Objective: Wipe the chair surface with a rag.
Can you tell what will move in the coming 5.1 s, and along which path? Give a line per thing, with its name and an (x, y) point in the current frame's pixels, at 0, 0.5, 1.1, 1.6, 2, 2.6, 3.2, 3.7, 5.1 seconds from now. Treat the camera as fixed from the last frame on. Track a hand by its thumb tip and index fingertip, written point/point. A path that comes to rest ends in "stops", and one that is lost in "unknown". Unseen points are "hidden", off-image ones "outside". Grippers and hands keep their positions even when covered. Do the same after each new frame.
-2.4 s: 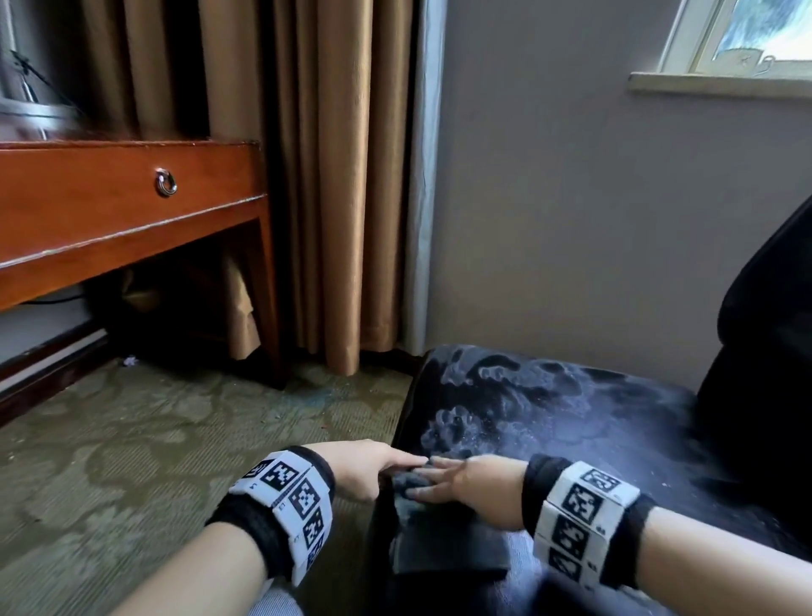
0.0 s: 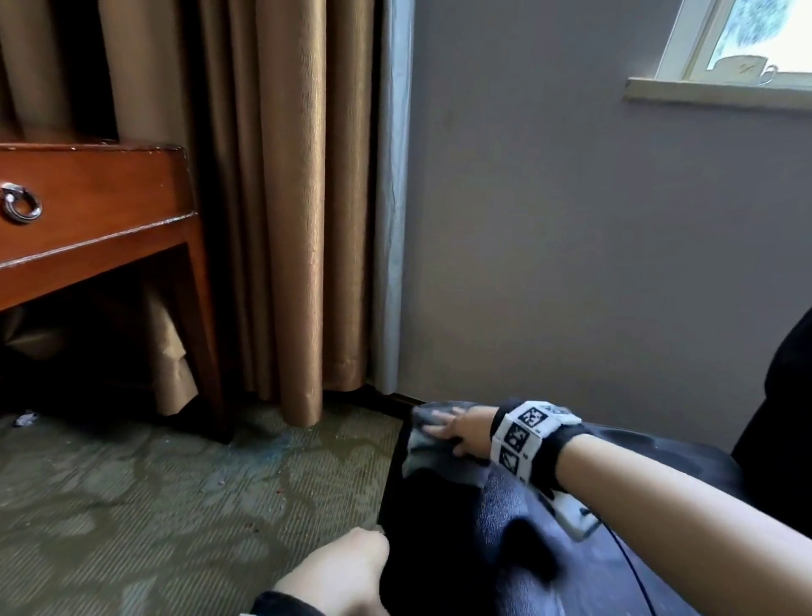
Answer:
dark grey-green rag: (444, 447) (447, 458) (451, 418) (485, 445) (508, 447) (543, 452) (530, 458) (550, 436) (700, 468)
left hand: outside/(378, 569) (460, 581)/(445, 475) (460, 581)/(446, 477) (451, 570)/(453, 476) (501, 561)/(492, 454) (497, 561)/(490, 456) (499, 560)/(489, 458) (499, 561)/(489, 458) (495, 554)/(491, 455)
right hand: (456, 453)/(420, 429) (459, 459)/(422, 433) (466, 423)/(445, 392) (499, 457)/(470, 418) (524, 462)/(496, 418) (552, 468)/(526, 417) (543, 477)/(521, 430) (558, 449)/(544, 414) (691, 476)/(708, 440)

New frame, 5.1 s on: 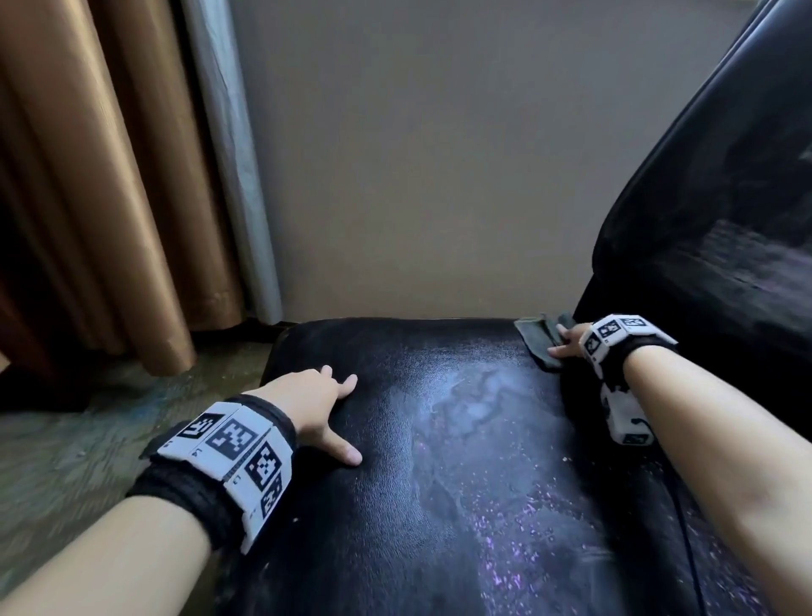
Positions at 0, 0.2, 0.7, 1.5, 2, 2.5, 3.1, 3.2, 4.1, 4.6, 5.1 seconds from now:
dark grey-green rag: (547, 340) (546, 343) (498, 392) (406, 424) (418, 440) (433, 505) (456, 519) (458, 505) (369, 413) (348, 424) (437, 502)
left hand: (362, 456)/(360, 366) (362, 457)/(358, 366) (358, 482)/(364, 380) (365, 490)/(359, 389) (384, 582)/(380, 423) (374, 596)/(395, 441) (373, 591)/(394, 440) (372, 594)/(393, 440) (349, 568)/(334, 414) (353, 565)/(317, 414) (406, 465)/(408, 417)
right hand: (539, 349)/(554, 316) (542, 352)/(553, 324) (507, 414)/(489, 368) (423, 433)/(389, 395) (436, 461)/(399, 424) (449, 557)/(413, 486) (474, 534)/(428, 498) (478, 530)/(437, 490) (380, 429)/(354, 388) (367, 437)/(333, 413) (470, 520)/(419, 465)

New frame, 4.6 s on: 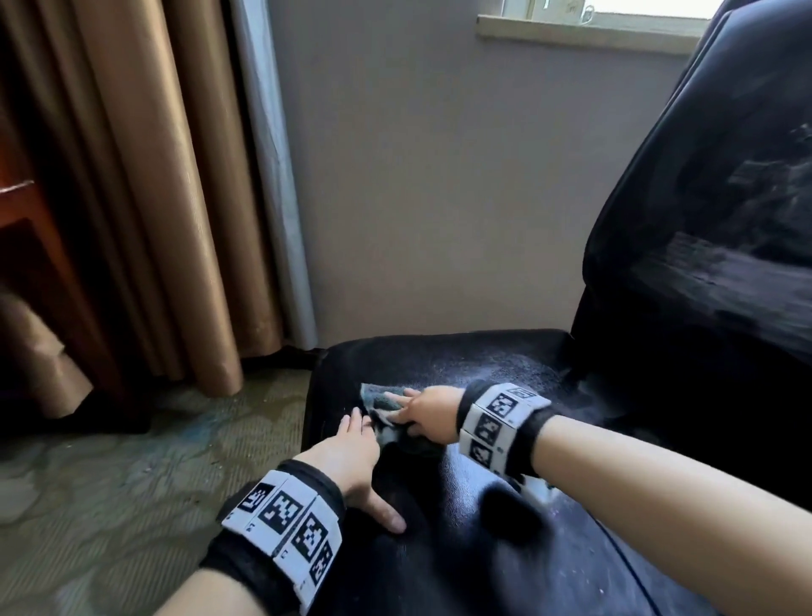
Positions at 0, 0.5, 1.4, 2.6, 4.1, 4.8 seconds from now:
dark grey-green rag: (391, 415) (468, 470) (540, 540) outside (578, 492) (600, 495)
left hand: (403, 520)/(365, 407) (442, 438)/(441, 404) (536, 556)/(568, 509) outside/(576, 551) (585, 522)/(599, 458) (639, 555)/(614, 463)
right hand: (407, 425)/(377, 408) (496, 482)/(452, 442) (659, 597)/(613, 479) (661, 599)/(613, 482) outside/(655, 491) outside/(658, 490)

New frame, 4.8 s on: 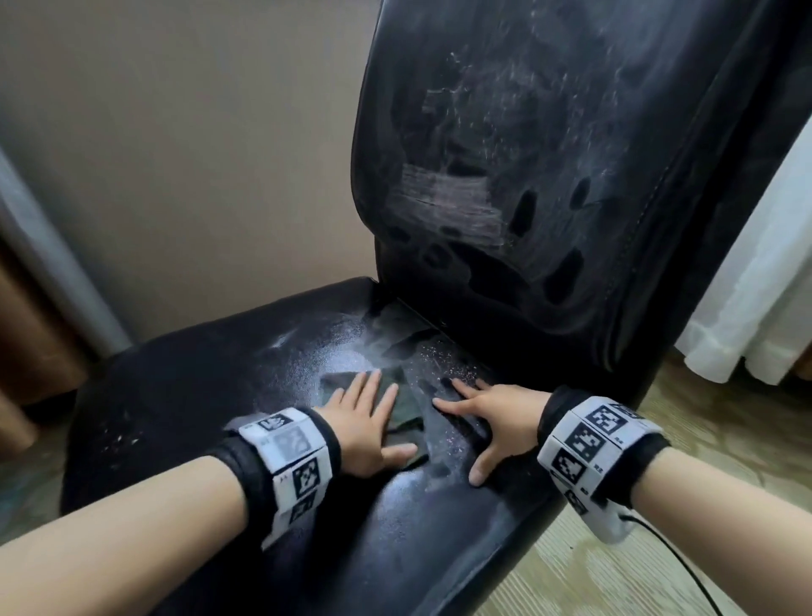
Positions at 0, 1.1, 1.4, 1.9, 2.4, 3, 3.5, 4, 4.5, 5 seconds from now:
dark grey-green rag: (381, 414) (421, 456) (473, 429) (513, 447) (506, 479) (503, 477) (481, 513) (377, 593) (474, 512) (458, 380)
left hand: (410, 451)/(395, 382) (358, 514)/(366, 388) (353, 508)/(369, 394) (355, 515)/(368, 397) (358, 516)/(369, 398) (347, 539)/(372, 418) (332, 560)/(366, 431) (322, 583)/(363, 438) (307, 575)/(363, 438) (333, 425)/(347, 342)
right hand: (467, 481)/(427, 393) (414, 480)/(384, 425) (481, 442)/(458, 399) (520, 451)/(499, 407) (506, 487)/(471, 441) (500, 487)/(477, 435) (476, 524)/(457, 470) outside/(359, 567) (469, 519)/(446, 466) (453, 390)/(462, 349)

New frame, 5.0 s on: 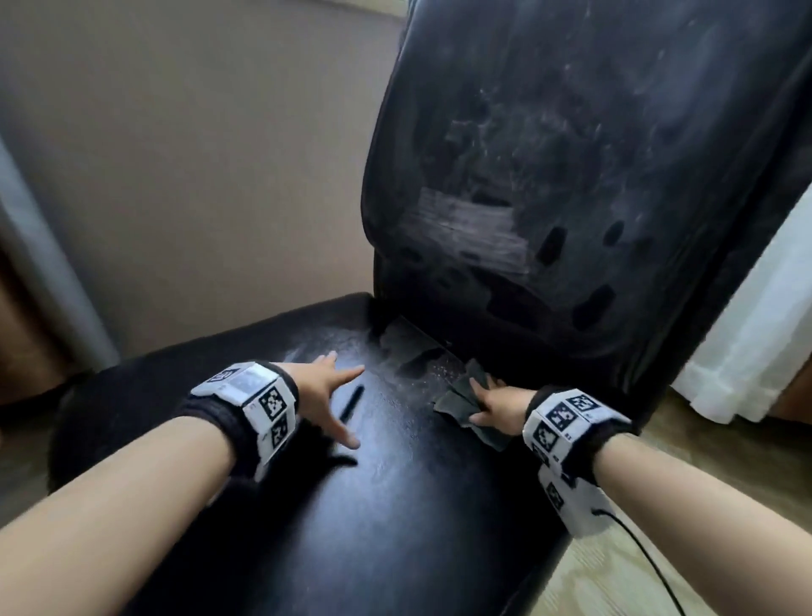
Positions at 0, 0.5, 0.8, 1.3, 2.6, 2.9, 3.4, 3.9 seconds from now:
dark grey-green rag: (472, 405) (437, 389) (415, 427) (391, 396) (389, 360) (381, 334) (404, 348) (407, 348)
left hand: (355, 448)/(365, 362) (361, 427)/(361, 350) (348, 441)/(357, 360) (331, 420)/(332, 350) (335, 436)/(346, 361) stops
right hand: (469, 416)/(475, 374) (434, 405)/(442, 357) (411, 452)/(401, 393) (390, 417)/(380, 371) (385, 376)/(396, 334) (378, 349)/(395, 314) (400, 360)/(414, 324) (400, 358)/(416, 322)

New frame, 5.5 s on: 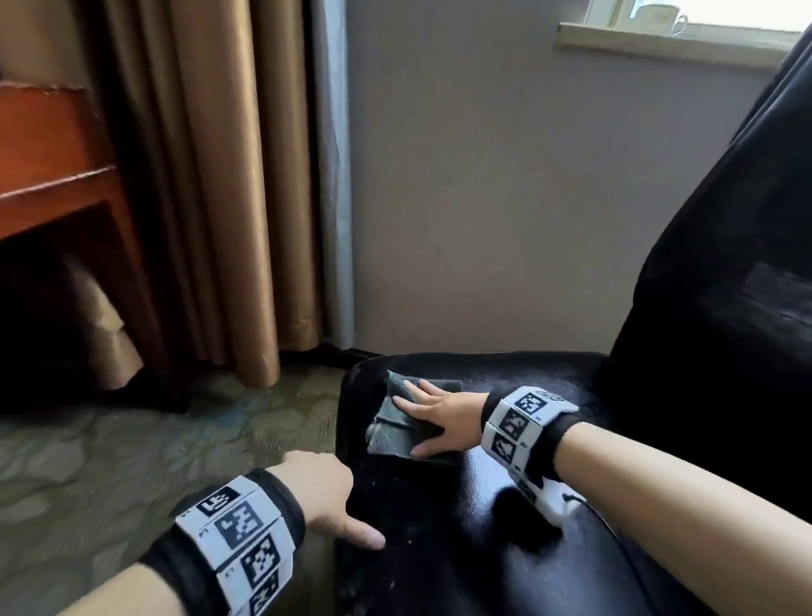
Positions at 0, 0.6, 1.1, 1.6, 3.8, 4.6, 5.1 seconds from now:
dark grey-green rag: (411, 420) (388, 545) (372, 535) (362, 579) hidden hidden hidden
left hand: (383, 541)/(324, 497) (338, 439)/(371, 395) (331, 439)/(390, 412) (326, 439)/(390, 415) unknown
right hand: (413, 458)/(392, 398) (401, 580)/(344, 521) (368, 573)/(331, 525) outside/(316, 588) unknown

